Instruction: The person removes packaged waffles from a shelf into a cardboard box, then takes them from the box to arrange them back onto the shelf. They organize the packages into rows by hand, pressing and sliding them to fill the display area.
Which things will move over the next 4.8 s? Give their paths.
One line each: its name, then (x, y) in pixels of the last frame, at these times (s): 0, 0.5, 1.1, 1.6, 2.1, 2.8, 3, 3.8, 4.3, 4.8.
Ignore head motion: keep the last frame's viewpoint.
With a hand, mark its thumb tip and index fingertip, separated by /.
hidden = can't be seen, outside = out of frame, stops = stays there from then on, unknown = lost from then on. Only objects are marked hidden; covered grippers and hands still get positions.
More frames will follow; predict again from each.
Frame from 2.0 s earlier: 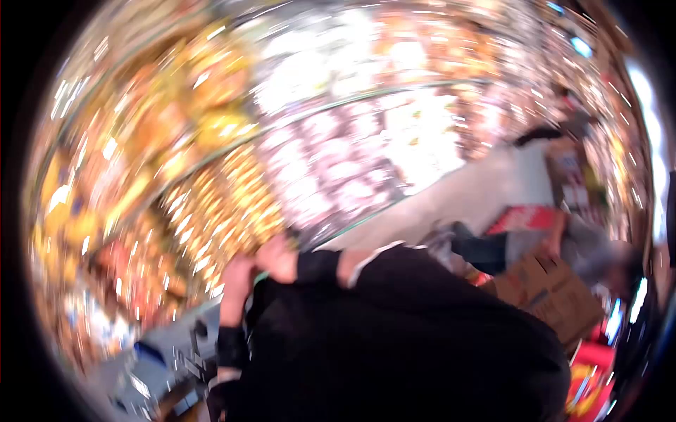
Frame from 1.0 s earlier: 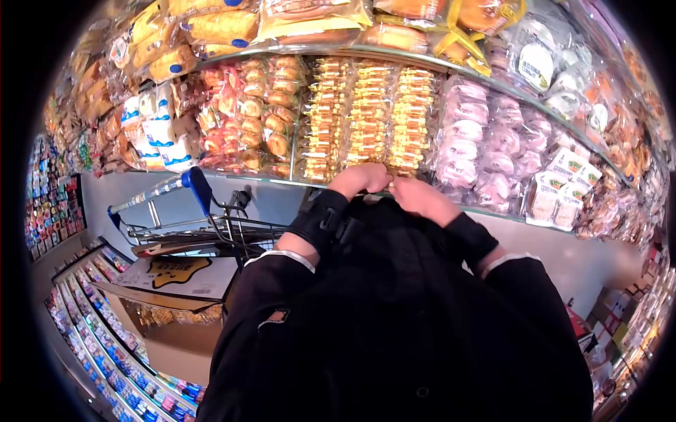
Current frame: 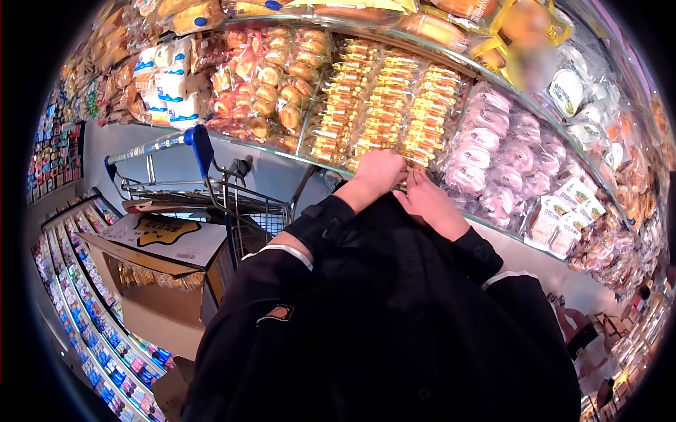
left hand: (401, 170)/(397, 168) (402, 176)/(402, 168) (404, 180)/(417, 156) (396, 180)/(400, 154) (389, 140)/(389, 107) (333, 144)/(329, 140) (332, 156)/(322, 153) (329, 151)/(329, 147) (333, 158)/(329, 151) (382, 97)/(369, 61)
right hand: (397, 191)/(411, 174) (389, 200)/(407, 185) (388, 195)/(415, 157) (403, 167)/(416, 134) (394, 135)/(413, 110) (382, 156)/(386, 151) (350, 165)/(362, 166) (357, 165)/(358, 167) (346, 164)/(360, 169) (404, 94)/(429, 73)

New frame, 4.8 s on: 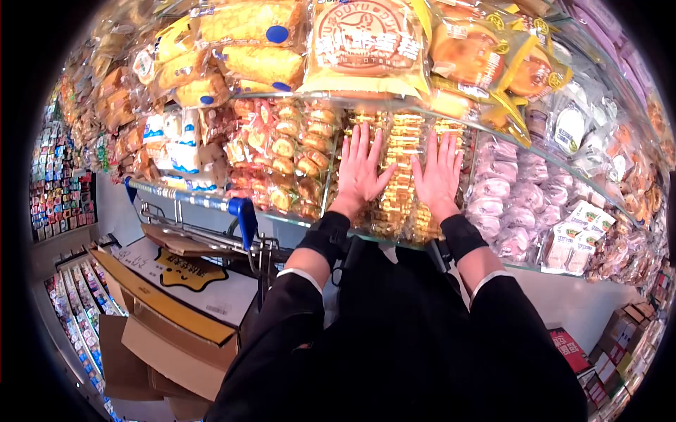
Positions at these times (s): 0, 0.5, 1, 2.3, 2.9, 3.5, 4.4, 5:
open cardboard box with yellow and white print: (177, 316) (177, 316) (177, 316) (177, 316) (177, 316) (177, 316) (138, 303) (138, 290)
waffle packet with yellow star label: hidden hidden hidden (186, 308) (183, 301) (145, 389) (291, 291) (324, 253)
bunch of waffle packets: (153, 271) (153, 271) (153, 271) (153, 271) (153, 271) (153, 271) (139, 278) (130, 283)
left hand: (396, 161)/(379, 125) (393, 165)/(376, 129) (400, 205)/(394, 161) (179, 299)/(164, 300) (171, 290)/(163, 292) (155, 397)/(135, 380) (158, 326)/(158, 318) (161, 296)/(147, 303)

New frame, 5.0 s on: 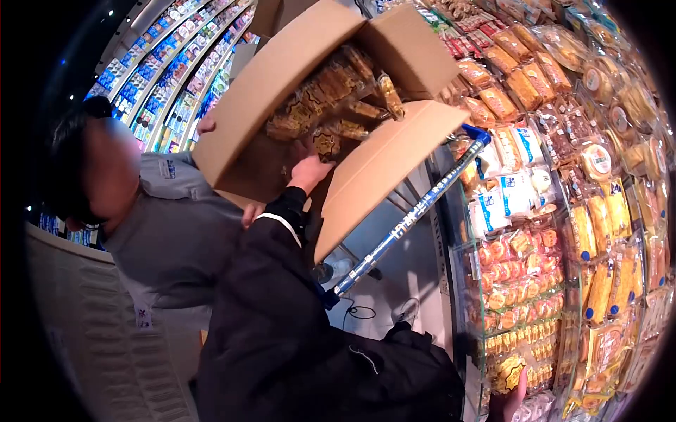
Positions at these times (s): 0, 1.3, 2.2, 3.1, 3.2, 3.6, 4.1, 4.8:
bunch of waffle packets: (330, 105) (354, 146) (355, 145) (355, 149) (359, 158) (353, 168) (329, 146) (372, 111)
left hand: (331, 161)/(311, 138) (337, 173)/(303, 155) (314, 173)/(313, 176) (299, 149)/(315, 143) (305, 154)/(318, 155) (311, 159)/(325, 163) (303, 140)/(321, 139) (294, 82)/(318, 69)
right hand: (527, 368)/(514, 356) (517, 367)/(510, 357) (389, 108)/(386, 95) (362, 121)/(387, 113) (359, 123)/(387, 112) (348, 126)/(374, 130) (329, 123)/(348, 123) (389, 69)/(433, 55)

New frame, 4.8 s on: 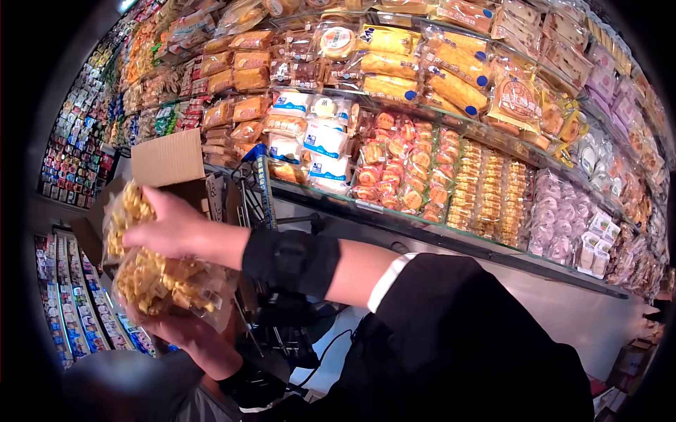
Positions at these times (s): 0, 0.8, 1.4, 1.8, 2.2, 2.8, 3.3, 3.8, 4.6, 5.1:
bunch of waffle packets: (164, 258) (381, 154) (408, 155) (400, 154) (387, 162) (397, 155) stops
waffle packet with yellow star label: hidden hidden hidden hidden hidden (198, 299) (331, 284) (484, 214) (526, 199) (477, 151)
waffle packet with yellow star label: hidden hidden hidden hidden hidden (188, 306) (298, 265) (463, 205) (486, 211) (484, 212)
waffle packet with yellow star label: hidden hidden hidden hidden hidden (182, 309) (313, 250) (452, 210) (473, 206) (472, 205)
left hand: (126, 299)/(129, 271) (403, 152)/(364, 141) (399, 180)/(359, 160) (389, 195)/(351, 173) (371, 206)/(343, 185) (291, 342)/(266, 332) (312, 283)/(282, 213) (481, 192)/(468, 194) (481, 193)/(469, 197) (474, 197)/(464, 185)
right hand: (137, 235)/(151, 179) (413, 124)/(414, 115) (433, 138)/(429, 117) (381, 149)/(366, 132) (330, 164)/(309, 148) (274, 186)/(268, 183) (339, 296)/(286, 201) (496, 170)/(468, 181) (529, 204)/(523, 201) (479, 156)/(478, 154)

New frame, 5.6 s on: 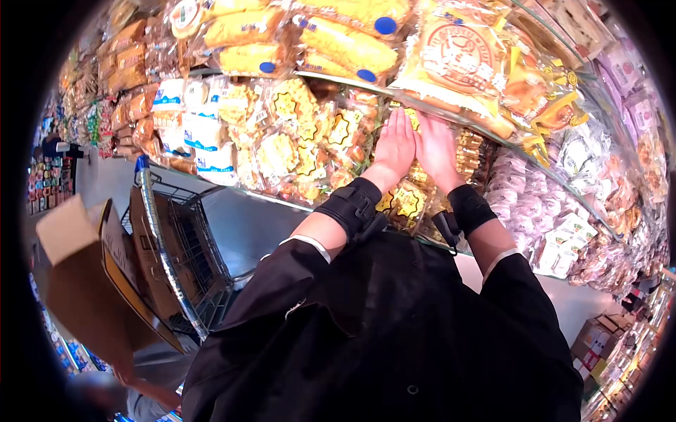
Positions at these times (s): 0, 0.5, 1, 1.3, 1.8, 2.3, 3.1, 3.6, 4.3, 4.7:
waffle packet with yellow star label: (410, 200) (410, 200) (410, 200) (410, 200) (410, 200) (410, 200) (427, 183) (433, 180) (442, 138) (445, 139)
left hand: (406, 138)/(406, 113) (399, 135)/(407, 111) (399, 144)/(403, 119) (406, 138)/(403, 114) (405, 136)/(404, 108) (405, 133)/(405, 106) (432, 193)/(425, 156) (431, 152)/(418, 159) (431, 152)/(437, 129) (433, 143)/(448, 128)
right hand: (415, 130)/(426, 108) (419, 138)/(418, 116) (419, 143)/(420, 122) (419, 131)/(421, 118) (415, 128)/(420, 115) (417, 126)/(420, 110) (443, 165)/(441, 157) (433, 188)/(454, 166) (442, 149)/(455, 128) (445, 147)/(455, 127)

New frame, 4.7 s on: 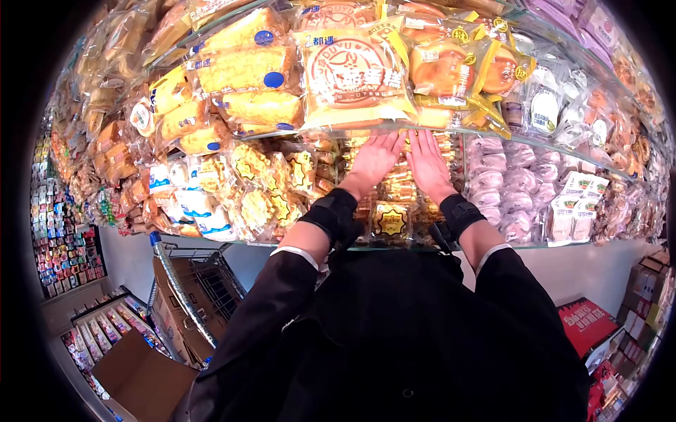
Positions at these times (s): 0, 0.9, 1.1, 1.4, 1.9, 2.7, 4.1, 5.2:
left hand: (393, 152)/(403, 132) (381, 150)/(393, 133) (384, 147)/(396, 131) (375, 148)/(383, 131) (373, 145)/(367, 127) (371, 152)/(359, 131) (387, 158)/(390, 133) (383, 226)/(378, 203)
right hand: (409, 151)/(412, 127) (409, 144)/(417, 129) (409, 137)/(414, 132) (408, 132)/(412, 129) (392, 151)/(396, 127) (377, 152)/(371, 132) (399, 150)/(395, 127) (399, 226)/(408, 223)

